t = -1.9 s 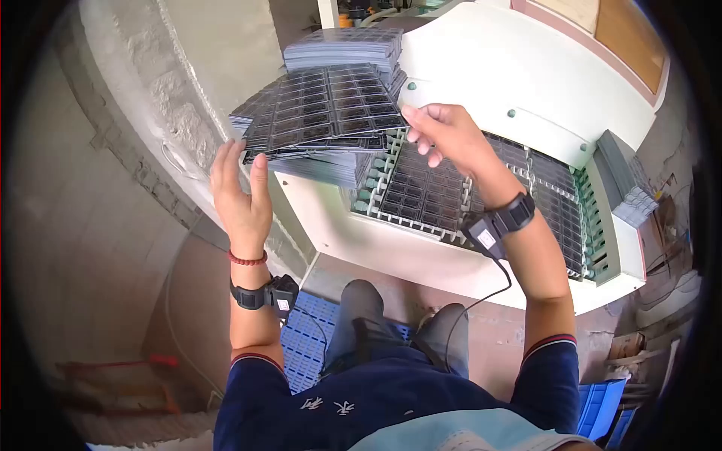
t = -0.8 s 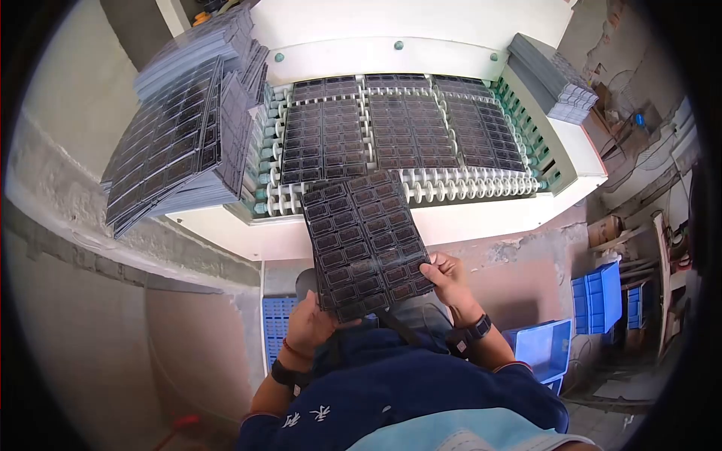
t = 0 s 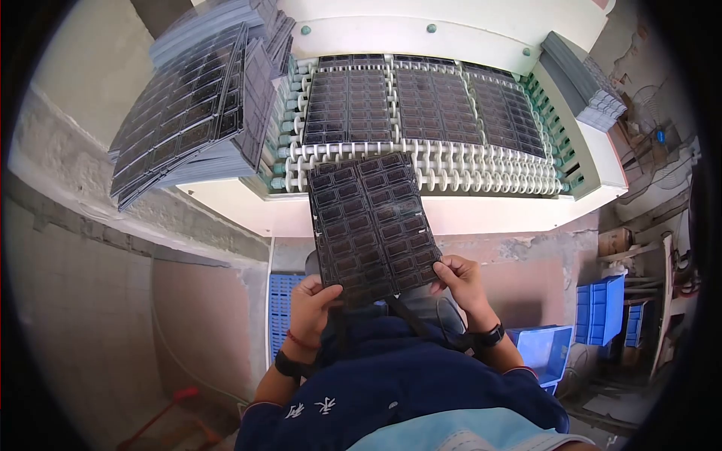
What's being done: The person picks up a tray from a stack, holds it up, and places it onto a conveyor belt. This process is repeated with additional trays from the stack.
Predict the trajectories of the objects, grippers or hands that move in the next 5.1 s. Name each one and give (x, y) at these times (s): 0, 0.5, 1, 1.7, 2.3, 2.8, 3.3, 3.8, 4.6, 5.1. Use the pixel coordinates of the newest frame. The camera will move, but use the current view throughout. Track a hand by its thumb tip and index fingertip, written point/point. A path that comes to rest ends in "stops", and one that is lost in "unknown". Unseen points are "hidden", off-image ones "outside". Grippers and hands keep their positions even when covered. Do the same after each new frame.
black grid tray: (373, 227) (443, 218) (470, 189) (543, 184) (537, 170) stops
black grid tray: hidden (348, 217) (353, 193) (358, 174) (338, 158) stops
black grid tray: hidden (432, 222) (449, 191) (439, 166) stops
black grid tray: hidden hidden hidden hidden hidden (162, 115) (208, 100) (445, 178) (381, 220) (376, 220)
left hand: (338, 288)/(337, 279) (317, 272)/(319, 263) (308, 241)/(308, 234) (298, 221)/(305, 219) (179, 241)/(184, 231) (105, 198)/(112, 182) (154, 220)/(126, 194) (300, 272)/(313, 247) (326, 276)/(353, 266) (324, 277)/(349, 266)
right hand: (437, 265)/(431, 266) (497, 253)/(491, 259) (502, 230)/(496, 233) (561, 232)/(556, 233) (557, 235)/(546, 243) (342, 124)/(351, 137) (261, 58)/(277, 76) (503, 217)/(497, 212) (424, 254)/(422, 251) (421, 255)/(418, 252)

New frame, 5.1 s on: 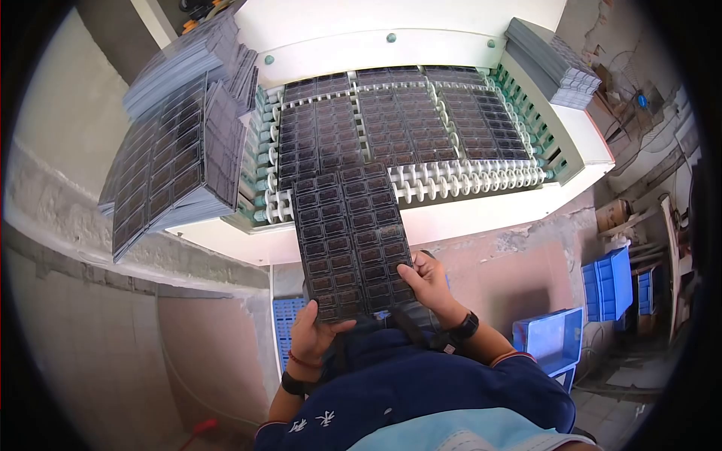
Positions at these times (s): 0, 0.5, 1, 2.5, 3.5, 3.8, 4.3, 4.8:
black grid tray: (352, 240) (352, 240) (347, 244) (426, 190) (515, 164) (529, 150) (181, 148) (164, 157)
black grid tray: hidden hidden hidden (316, 212) (294, 138) stops
black grid tray: hidden hidden hidden (415, 195) (383, 117) stops
black grid tray: hidden hidden hidden hidden (499, 159) (459, 112) stops
left hand: (310, 300)/(333, 287) (310, 302)/(331, 289) (310, 305)/(327, 294) (284, 251)/(297, 244) (251, 271)/(275, 266) (171, 280)/(187, 260) (112, 274)/(108, 243) (116, 273)/(106, 243)
right hand: (400, 268)/(397, 266) (401, 269)/(397, 266) (397, 269)/(390, 267) (477, 215)/(473, 218) (555, 188)/(553, 192) (574, 193)/(565, 188) (259, 104)/(254, 111) (200, 135)/(225, 137)

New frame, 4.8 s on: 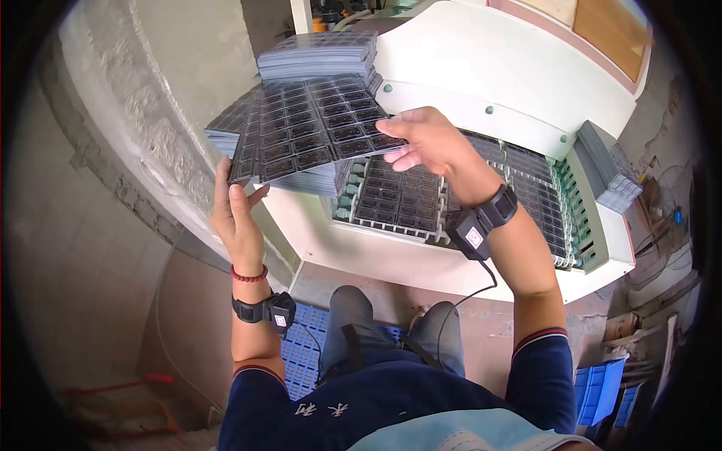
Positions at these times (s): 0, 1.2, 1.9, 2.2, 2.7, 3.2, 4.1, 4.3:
black grid tray: (325, 122) (411, 266) (411, 261) (415, 259) (444, 263) (485, 248) (545, 248) (556, 260)
black grid tray: (257, 135) hidden hidden hidden (418, 234) (429, 219) (442, 199) (442, 199)
black grid tray: hidden hidden hidden hidden (459, 237) (499, 231) (510, 211) (510, 211)
left hand: (232, 184)/(228, 157) (354, 297)/(383, 294) (367, 296)/(375, 293) (372, 295)/(375, 289) (369, 284)/(373, 281) (361, 258)/(363, 255) (319, 251)/(332, 254) (293, 248)/(308, 249)
right hand: (371, 123)/(377, 134) (449, 302)/(445, 297) (453, 298)/(448, 294) (454, 299)/(459, 289) (478, 298)/(478, 292) (512, 283)/(510, 277) (572, 284)/(568, 285) (582, 294)/(578, 294)

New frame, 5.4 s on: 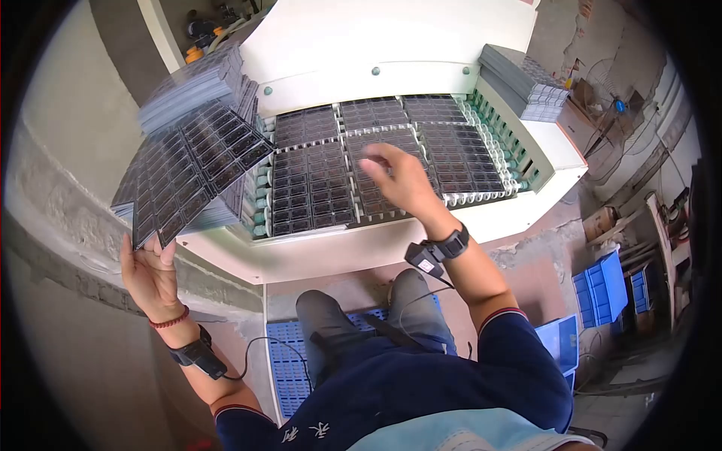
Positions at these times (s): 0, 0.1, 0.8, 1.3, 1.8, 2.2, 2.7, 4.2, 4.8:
black grid tray: (212, 158) (213, 159) (248, 211) (374, 258) (355, 263) (357, 252) (425, 239) (490, 194) (492, 179)
black grid tray: (169, 180) (170, 181) (190, 224) (330, 244) (330, 243) (330, 242) (330, 241) (322, 210) (312, 159)
black grid tray: hidden hidden hidden hidden hidden hidden (411, 236) (384, 150) (384, 150)
black grid tray: hidden hidden hidden hidden hidden hidden hidden (475, 190) (455, 138)
left hand: (126, 239)/(143, 214) (127, 234)/(144, 209) (153, 302)/(158, 267) (314, 307)/(322, 286) (317, 312)/(323, 297) (319, 307)/(327, 291) (299, 294)/(309, 281) (266, 267)/(283, 259) (184, 258)/(170, 247)
right hand: (366, 164)/(370, 151) (421, 169)/(426, 155) (460, 193)/(467, 180) (433, 277)/(429, 276) (416, 303)/(407, 302) (421, 281)/(415, 284) (480, 260)/(474, 262) (531, 216)/(524, 215) (544, 213)/(535, 207)

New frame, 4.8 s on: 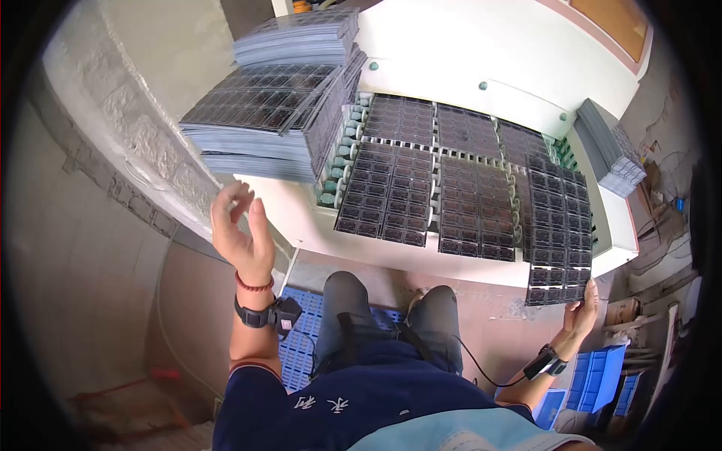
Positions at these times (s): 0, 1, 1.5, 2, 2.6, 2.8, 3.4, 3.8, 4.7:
black grid tray: (560, 231) (556, 235) (560, 244) (585, 229) (519, 243) (448, 255) (411, 248) (418, 246) (499, 217)
bunch of black grid trays: (257, 96) (260, 114) (251, 116) (366, 183) (405, 267) (391, 268) (393, 257) (391, 254) (365, 254)
left hand: (253, 200)/(241, 183) (191, 154)/(223, 136) (199, 169)/(213, 154) (283, 272)/(309, 237) (359, 315)/(380, 303) (353, 316)/(372, 303) (365, 303)/(379, 289) (368, 296)/(377, 281) (322, 297)/(333, 284)
right hand: (591, 282)/(586, 273) (555, 274)/(546, 269) (547, 280)/(539, 275) (559, 279)/(554, 272) (519, 297)/(510, 292) (476, 298)/(469, 294) (448, 298)/(447, 286) (451, 299)/(452, 284) (515, 296)/(515, 289)

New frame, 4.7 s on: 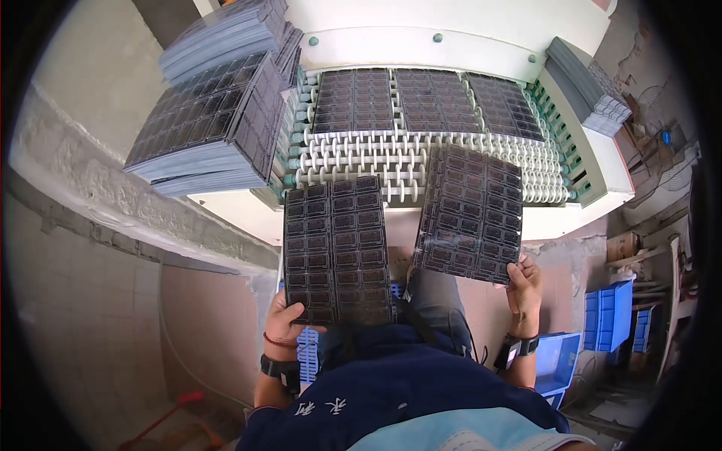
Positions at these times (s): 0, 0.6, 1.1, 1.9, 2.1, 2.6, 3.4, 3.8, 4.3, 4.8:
black grid tray: (474, 214) (376, 190) (488, 178) (552, 168) (553, 156) stops
bunch of black grid trays: (336, 250) (332, 269) (354, 260) (356, 254) (356, 254) (364, 248) stops
black grid tray: (463, 212) (349, 180) (387, 145) stops
black grid tray: (468, 213) (365, 192) (484, 178) (483, 123) stops
left hand: (302, 305)/(312, 286) (298, 326)/(308, 303) (313, 316)/(324, 294) (317, 311)/(326, 292) (318, 312)/(330, 292) (332, 305)/(340, 284) (335, 304)/(342, 283) unknown
right hand: (511, 263)/(510, 254) (418, 227)/(416, 220) (510, 210)/(506, 207) (572, 205)/(572, 206) (568, 227)/(565, 227) (420, 284)/(418, 286) (417, 282)/(417, 283) stops

